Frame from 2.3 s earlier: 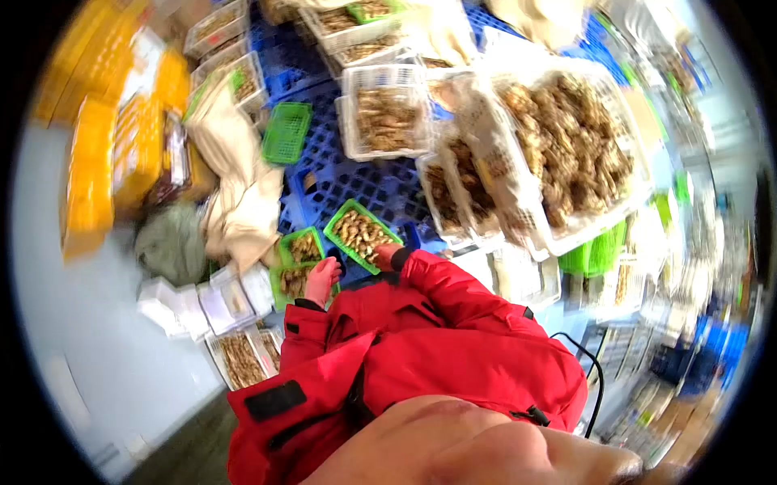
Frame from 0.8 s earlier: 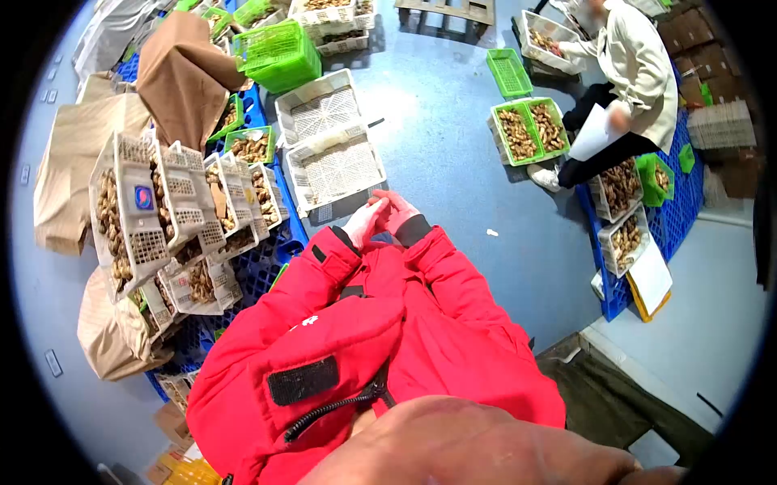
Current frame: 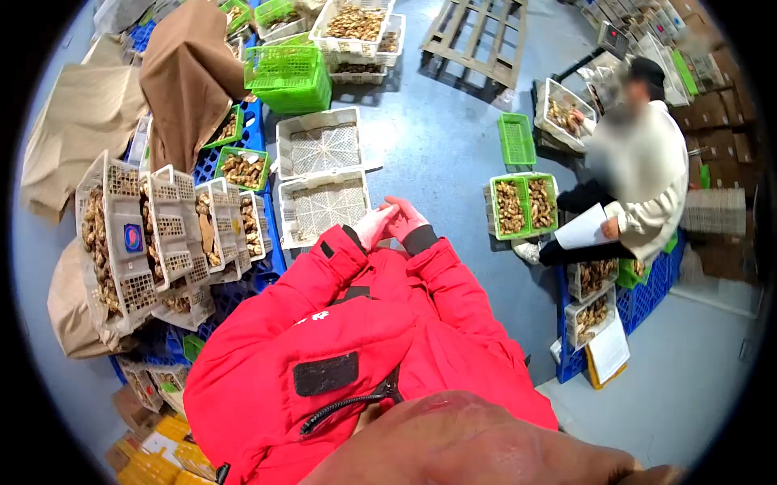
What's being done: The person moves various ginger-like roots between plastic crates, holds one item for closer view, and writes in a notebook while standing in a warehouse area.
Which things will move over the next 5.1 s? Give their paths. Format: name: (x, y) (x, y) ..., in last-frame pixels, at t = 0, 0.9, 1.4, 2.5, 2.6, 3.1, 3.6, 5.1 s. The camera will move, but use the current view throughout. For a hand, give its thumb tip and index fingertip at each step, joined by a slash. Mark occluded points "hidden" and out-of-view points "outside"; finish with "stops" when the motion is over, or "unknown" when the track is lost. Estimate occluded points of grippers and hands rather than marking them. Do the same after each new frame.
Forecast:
left hand: (394, 206)/(399, 212) (423, 144)/(430, 147) (407, 120)/(415, 125) (505, 215)/(504, 224) (514, 223)/(514, 232) (524, 274)/(516, 291) (572, 264)/(564, 275) (509, 312)/(517, 304)
right hand: (395, 211)/(389, 199) (433, 141)/(418, 140) (415, 122)/(403, 118) (497, 223)/(491, 214) (519, 234)/(514, 224) (519, 284)/(516, 273) (575, 279)/(570, 265) (520, 320)/(515, 324)

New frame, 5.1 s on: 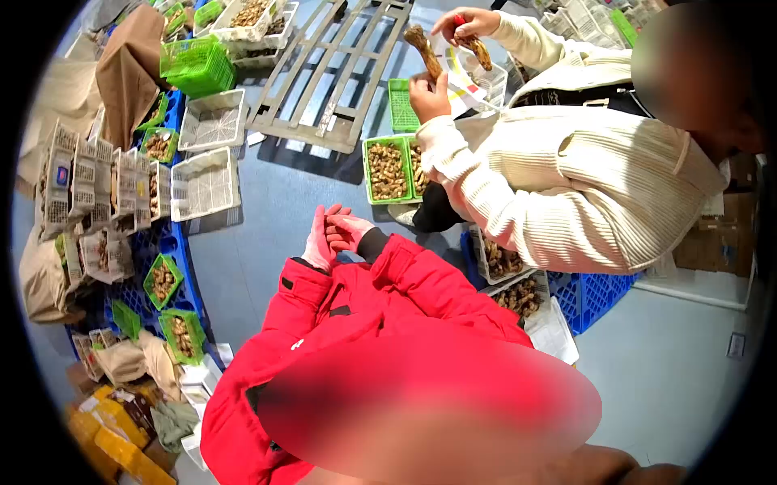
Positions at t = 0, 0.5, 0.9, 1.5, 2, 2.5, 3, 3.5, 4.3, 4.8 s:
left hand: (321, 208)/(337, 207) (313, 282)/(325, 272) (308, 327)/(319, 317) (309, 347)/(319, 337) (248, 380)/(256, 366) (194, 407)/(199, 395) (152, 396)/(154, 388) (136, 364)/(142, 362) (138, 359)/(145, 358) (116, 309)/(122, 307)
right hand: (336, 216)/(331, 220) (327, 285)/(334, 287) (325, 334)/(316, 336) (326, 343)/(317, 346) (263, 341)/(263, 341) (197, 317)/(204, 316) (124, 274)/(127, 276) (127, 254)/(133, 249) (130, 264)/(131, 258) (122, 277)/(123, 272)

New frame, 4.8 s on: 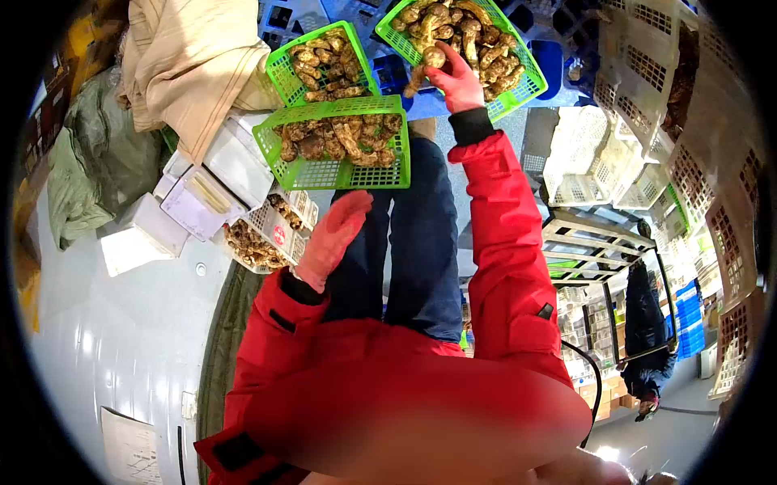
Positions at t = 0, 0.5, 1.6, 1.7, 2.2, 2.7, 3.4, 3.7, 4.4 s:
long-stemmed mushroom with round brown cap: hidden hidden hidden hidden hidden (472, 16) (481, 144) (521, 251) (531, 372)
small brown mushroom: (425, 67) (432, 44) hidden hidden hidden hidden hidden hidden hidden
left hand: (356, 218)/(363, 196) (340, 209)/(350, 198) (334, 224)/(345, 210) (334, 218)/(346, 208) (355, 218)/(363, 206) (351, 217)/(358, 208) (376, 232)/(383, 215) (490, 288)/(487, 238) (529, 388)/(538, 361)
right hand: (426, 71)/(432, 44) (465, 52)/(480, 35) (463, 49)/(471, 37) (439, 52)/(446, 36) (446, 59)/(463, 50) (485, 21)/(485, 22) (491, 147)/(477, 140) (521, 257)/(507, 232) (530, 374)/(531, 366)

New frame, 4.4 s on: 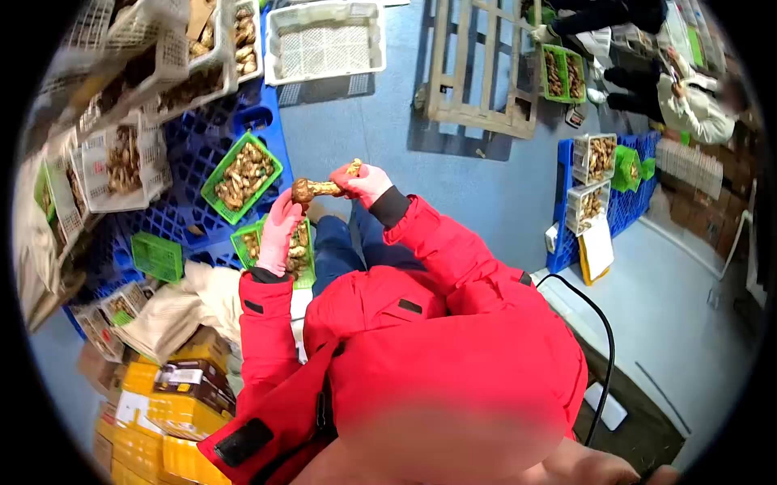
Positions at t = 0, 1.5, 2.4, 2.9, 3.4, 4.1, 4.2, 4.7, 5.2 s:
empty white plastic crate: (325, 41) (325, 41) (325, 41) (325, 41) (352, 94) outside outside outside outside
long-stemmed mushroom with round brown cap: (323, 187) (421, 6) (358, 23) (353, 27) (386, 100) (394, 9) outside outside outside
left hand: (298, 208)/(295, 190) (292, 78)/(300, 87) (267, 110)/(274, 117) (270, 116)/(274, 122) (302, 85)/(289, 75) outside outside outside outside
right hand: (341, 181)/(336, 179) (423, 25)/(401, 29) (352, 56)/(343, 51) (347, 60)/(339, 55) (379, 115)/(377, 110) (383, 20)/(382, 17) (396, 1)/(393, 1) outside outside

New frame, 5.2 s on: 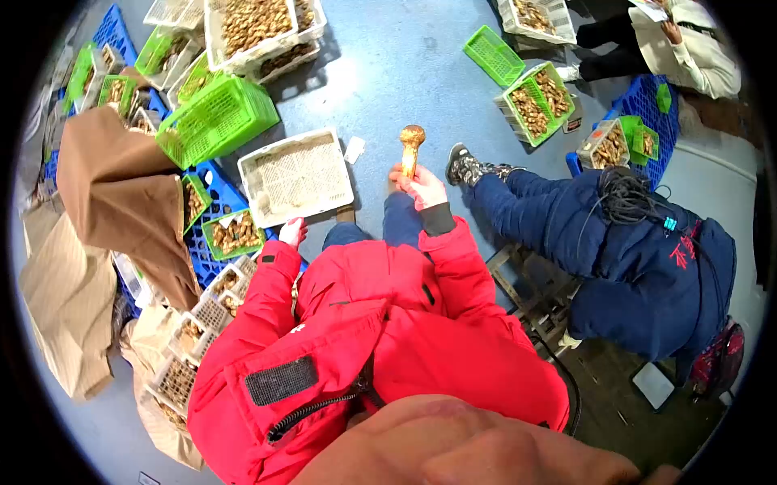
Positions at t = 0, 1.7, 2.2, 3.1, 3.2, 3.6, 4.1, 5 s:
left hand: (301, 217)/(304, 217) (454, 29)/(450, 37) (470, 11)/(465, 18) outside outside outside outside (597, 67)/(594, 78)
right hand: (403, 179)/(399, 167) (511, 13)/(511, 15) (521, 32)/(518, 34) outside outside outside outside (560, 79)/(556, 80)

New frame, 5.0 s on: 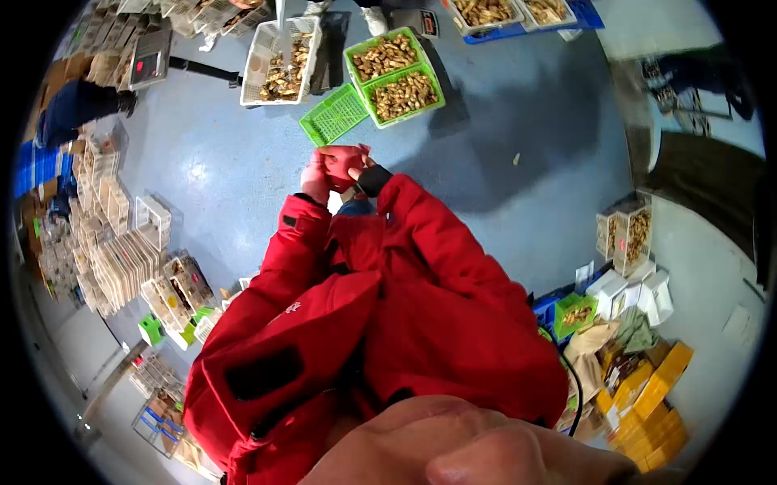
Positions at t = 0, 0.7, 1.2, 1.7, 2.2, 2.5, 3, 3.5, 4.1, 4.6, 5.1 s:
long dark-capped mushroom: hidden hidden hidden hidden (314, 82) (293, 82) (261, 75) (280, 66) (281, 59) (257, 58) (330, 2)
curved tan mushroom: hidden hidden hidden hidden (312, 70) (291, 70) (256, 64) (276, 52) (317, 22) (267, 43) outside
left hand: (316, 152)/(332, 151) (310, 135)/(336, 129) (285, 136)/(301, 131) (289, 106)/(297, 94) (287, 90)/(300, 74) (269, 79)/(277, 62) (243, 71)/(253, 53) (263, 52)/(283, 36) (266, 43)/(289, 25) (253, 29)/(278, 13) outside
right hand: (344, 171)/(347, 158) (343, 135)/(341, 120) (313, 144)/(304, 129) (358, 36)/(367, 30) (344, 43)/(346, 43) (308, 51)/(316, 46) (273, 49)/(269, 36) (291, 40)/(298, 38) (332, 21)/(342, 30) (281, 51)/(284, 38) (362, 12)/outside

